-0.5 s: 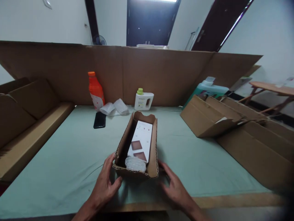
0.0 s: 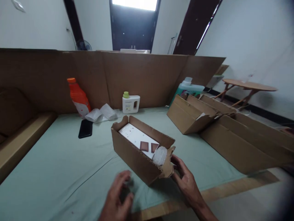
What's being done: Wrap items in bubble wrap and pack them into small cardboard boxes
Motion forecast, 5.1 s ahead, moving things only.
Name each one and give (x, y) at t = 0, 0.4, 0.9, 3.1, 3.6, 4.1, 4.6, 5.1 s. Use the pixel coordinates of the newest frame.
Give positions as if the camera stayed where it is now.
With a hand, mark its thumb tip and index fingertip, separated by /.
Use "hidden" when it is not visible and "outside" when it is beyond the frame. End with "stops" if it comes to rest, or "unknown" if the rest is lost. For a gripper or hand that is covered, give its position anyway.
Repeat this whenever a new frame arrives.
small cardboard box with white carton: (142, 150) (137, 148) (256, 165) hidden hidden hidden hidden hidden
small cardboard box with red cracker bag: outside outside outside outside (19, 155) (89, 171) (125, 130) (129, 134)
left hand: (130, 191)/(130, 173) (123, 150)/(119, 141) (200, 162)/(190, 143) outside unknown
right hand: (169, 167)/(168, 154) (156, 176)/(155, 152) (251, 193)/(249, 177) unknown

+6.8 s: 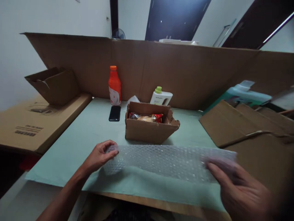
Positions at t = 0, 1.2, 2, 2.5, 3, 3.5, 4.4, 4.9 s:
long bubble wrap strip: (168, 162) (147, 161) (148, 161) (149, 174) (151, 202) (143, 172) (143, 162) (140, 165)
left hand: (118, 150)/(118, 148) (115, 153)/(114, 147) (128, 135)/(127, 124) (113, 146)/(115, 143) (138, 165)/(140, 151) (133, 179)/(132, 158) (134, 174)/(137, 162) (133, 174)/(137, 162)

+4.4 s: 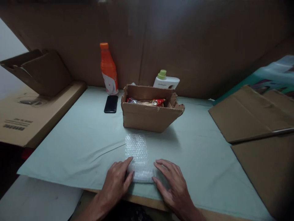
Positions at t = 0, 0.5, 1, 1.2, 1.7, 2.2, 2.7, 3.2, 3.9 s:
long bubble wrap strip: (139, 160) (136, 163) (139, 156) (133, 170) (159, 142) (194, 106) (158, 114) (158, 117) (164, 113)
left hand: (130, 172)/(133, 160) (128, 174)/(132, 161) (123, 166)/(118, 151) (130, 169)/(123, 152) (128, 126)/(127, 107) (127, 124)/(133, 122) (127, 126)/(133, 124) (127, 125)/(132, 124) (130, 127)/(120, 113)
right hand: (154, 178)/(151, 168) (146, 172)/(141, 163) (145, 164)/(140, 158) (143, 176)/(139, 168) unknown

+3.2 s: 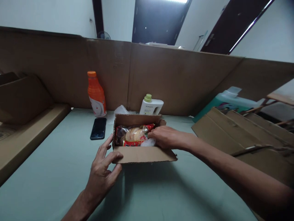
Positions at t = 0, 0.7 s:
long bubble wrap strip: (148, 142) (153, 137)
left hand: (116, 159)/(122, 158) (119, 159)/(107, 140)
right hand: (160, 140)/(156, 145) (167, 160)/(165, 145)

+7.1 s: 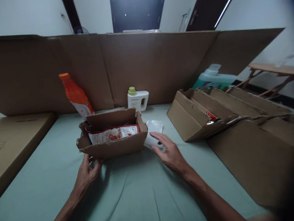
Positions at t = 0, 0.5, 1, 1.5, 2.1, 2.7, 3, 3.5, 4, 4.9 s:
small cardboard box with white and red pouch: (114, 135) (117, 133) (116, 131) (117, 130) (117, 130) (117, 130) (117, 130) (117, 130) (117, 130) (119, 129)
short bubble wrap sheet: (153, 133) (153, 155) (141, 176) (143, 177) (123, 199) (123, 190) (123, 188) (120, 200) (120, 196) (156, 116)
left hand: (102, 157)/(97, 149) (89, 178)/(80, 163) (103, 150)/(100, 140) (128, 182)/(125, 162) (110, 217)/(105, 183) outside/(104, 200) (115, 200)/(114, 176) (110, 213)/(115, 190) (109, 211)/(101, 183) (98, 147)/(103, 144)
right hand: (150, 145)/(146, 132) (156, 177)/(149, 170) (139, 144)/(137, 133) (152, 152)/(153, 153) (142, 164)/(139, 152) (129, 211)/(120, 200) (136, 214)/(128, 201) (130, 211)/(123, 198) (128, 202)/(123, 190) (154, 125)/(151, 120)

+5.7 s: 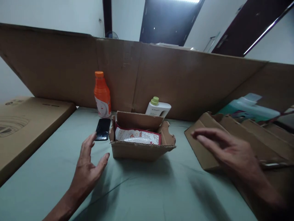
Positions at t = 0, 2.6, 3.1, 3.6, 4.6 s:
left hand: (108, 152)/(98, 133) outside outside/(153, 217) (110, 136)/(102, 125) unknown
right hand: (189, 136)/(185, 132) outside unknown

